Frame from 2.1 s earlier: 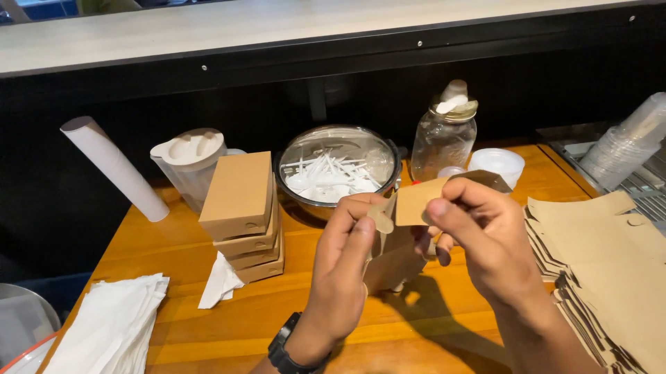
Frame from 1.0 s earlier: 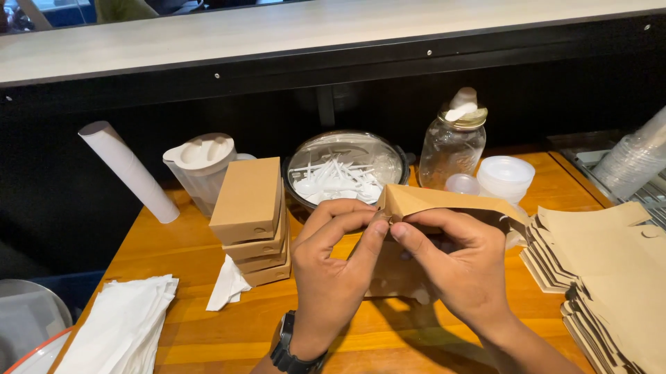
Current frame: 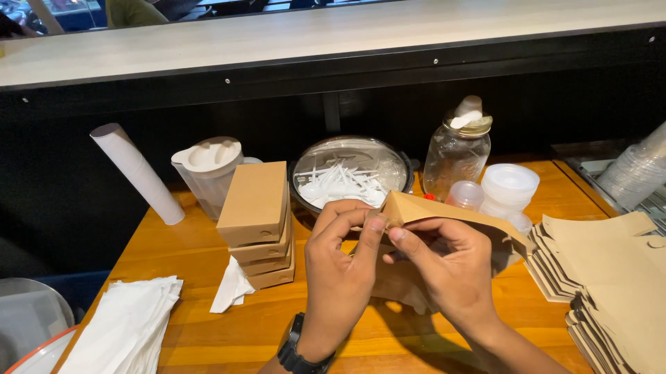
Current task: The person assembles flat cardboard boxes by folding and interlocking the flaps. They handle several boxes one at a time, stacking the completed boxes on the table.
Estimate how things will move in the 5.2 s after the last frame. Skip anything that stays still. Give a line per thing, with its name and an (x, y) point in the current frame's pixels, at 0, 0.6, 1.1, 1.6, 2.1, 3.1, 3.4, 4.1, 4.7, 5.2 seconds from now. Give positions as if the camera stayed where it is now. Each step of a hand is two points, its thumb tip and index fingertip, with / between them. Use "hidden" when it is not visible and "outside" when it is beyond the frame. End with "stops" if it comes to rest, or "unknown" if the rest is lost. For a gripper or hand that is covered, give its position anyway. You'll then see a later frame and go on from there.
brown cardboard box blank: (416, 239) (412, 237) (403, 241) (413, 237) (400, 262) (414, 258) (434, 253) (394, 260) (387, 257) (380, 242)
left hand: (379, 218)/(385, 222) (380, 219)/(381, 218) (381, 225)/(382, 220) (398, 233)/(397, 220) (394, 235)/(393, 206) (328, 189)/(341, 189) (351, 208)/(316, 181) (393, 228)/(382, 229) (404, 235)/(398, 234) (400, 232)/(391, 224)
right hand: (394, 233)/(394, 232) (389, 238)/(390, 233) (390, 234)/(388, 235) (401, 220)/(396, 231) (402, 232)/(401, 224) (533, 188)/(528, 163) (478, 199)/(478, 177) (420, 230)/(420, 232) (418, 224)/(419, 232) (413, 224)/(411, 224)

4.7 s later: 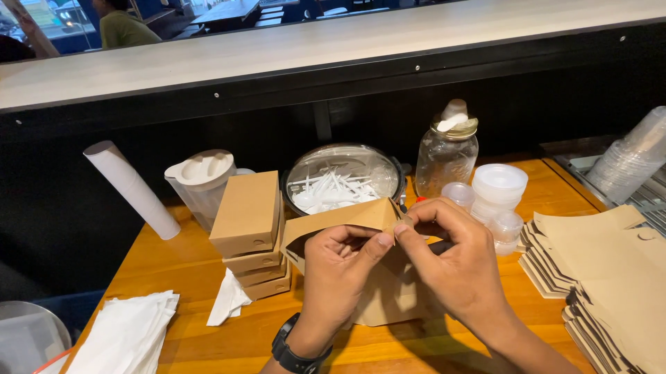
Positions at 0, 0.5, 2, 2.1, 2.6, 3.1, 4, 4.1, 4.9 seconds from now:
brown cardboard box blank: (375, 260) (368, 245) (360, 266) (365, 266) (366, 260) (401, 208) (387, 230) (387, 222) (357, 220)
left hand: (390, 237)/(386, 236) (386, 234)/(377, 227) (367, 235)/(366, 229) (366, 236)/(370, 236) (353, 220)/(344, 210) (404, 275)/(396, 253) (384, 225)/(380, 216) (380, 225)/(379, 220) (400, 249)/(396, 227)
right hand: (403, 226)/(405, 233) (399, 225)/(397, 226) (381, 255)/(388, 223) (377, 254)/(384, 224) (415, 279)/(392, 292) (409, 230)/(410, 225) (415, 229)/(396, 228) (406, 225)/(394, 229) (435, 202)/(422, 187)

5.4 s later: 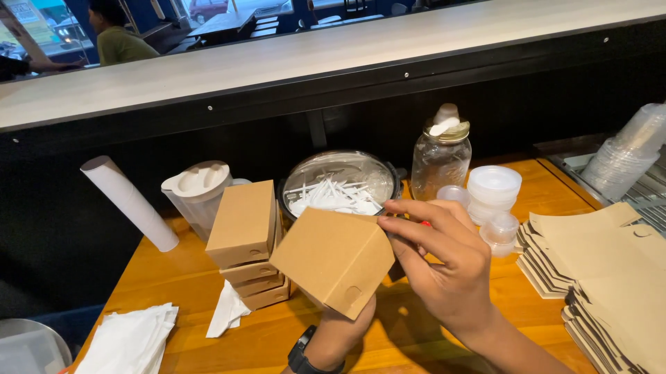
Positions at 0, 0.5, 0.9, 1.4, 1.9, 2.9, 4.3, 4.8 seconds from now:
brown cardboard box blank: (338, 260) (322, 250) (324, 248) (317, 241) (335, 243) (346, 238) (334, 234) (337, 237)
left hand: (380, 324)/(375, 300) (364, 283)/(358, 258) (359, 303)/(355, 283) (360, 283)/(360, 270) (377, 250)/(381, 246) (373, 236)/(359, 221) (342, 221)/(328, 206) (352, 221)/(352, 206)
right hand: (391, 229)/(381, 224) (388, 237)/(373, 209) (381, 238)/(385, 204) (388, 242)/(390, 188) (394, 233)/(402, 184) (400, 231)/(414, 187) (373, 269)/(389, 273) (388, 244)/(417, 255)

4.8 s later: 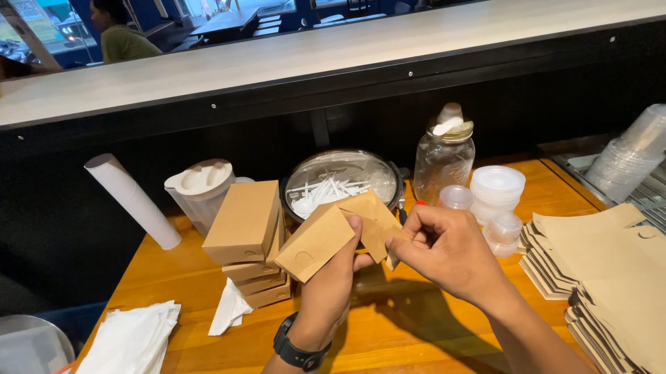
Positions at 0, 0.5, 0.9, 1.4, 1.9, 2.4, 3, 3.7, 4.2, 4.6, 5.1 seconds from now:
brown cardboard box blank: (341, 234) (337, 237) (337, 239) (384, 269) (383, 268) (361, 210) (388, 265) (381, 247) (362, 246) stops
left hand: (356, 218)/(357, 204) (362, 223)/(360, 203) (363, 223)/(364, 205) (366, 229)/(389, 225) (426, 335)/(404, 253) (389, 243)/(360, 175) (387, 235)/(387, 219) (383, 231)/(372, 216) (352, 218)/(341, 211) (359, 221)/(348, 219) (353, 218)/(358, 202)
right hand: (393, 241)/(422, 253) (398, 233)/(401, 240) (393, 236)/(397, 239) (428, 360)/(425, 233) (431, 279)/(442, 265) (402, 246)/(416, 180) (412, 218)/(429, 186) (406, 209)/(428, 169) (387, 261)/(392, 244) (395, 218)/(404, 224) (396, 218)/(400, 219)

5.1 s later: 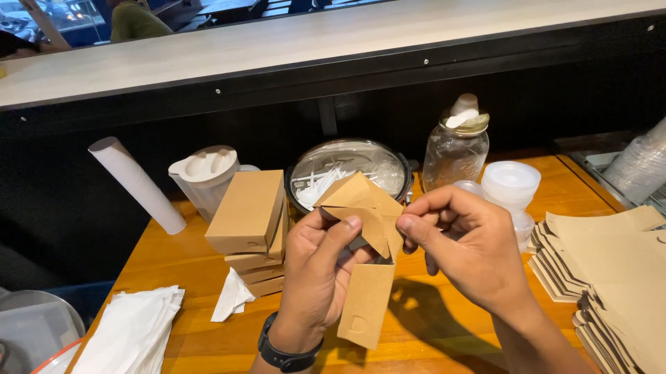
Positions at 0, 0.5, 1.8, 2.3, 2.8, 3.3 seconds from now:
brown cardboard box blank: (366, 244) (368, 239) (395, 198) stops
left hand: (356, 218)/(362, 200) (360, 219)/(363, 201) (313, 224)/(254, 181) (351, 242)/(336, 171) (382, 245)/(338, 168) (402, 259)/(359, 167)
right hand: (401, 220)/(406, 221) (400, 225)/(403, 221) (464, 182)/(431, 134) (449, 197)/(445, 130) (416, 206)/(433, 134) (413, 201)/(426, 136)

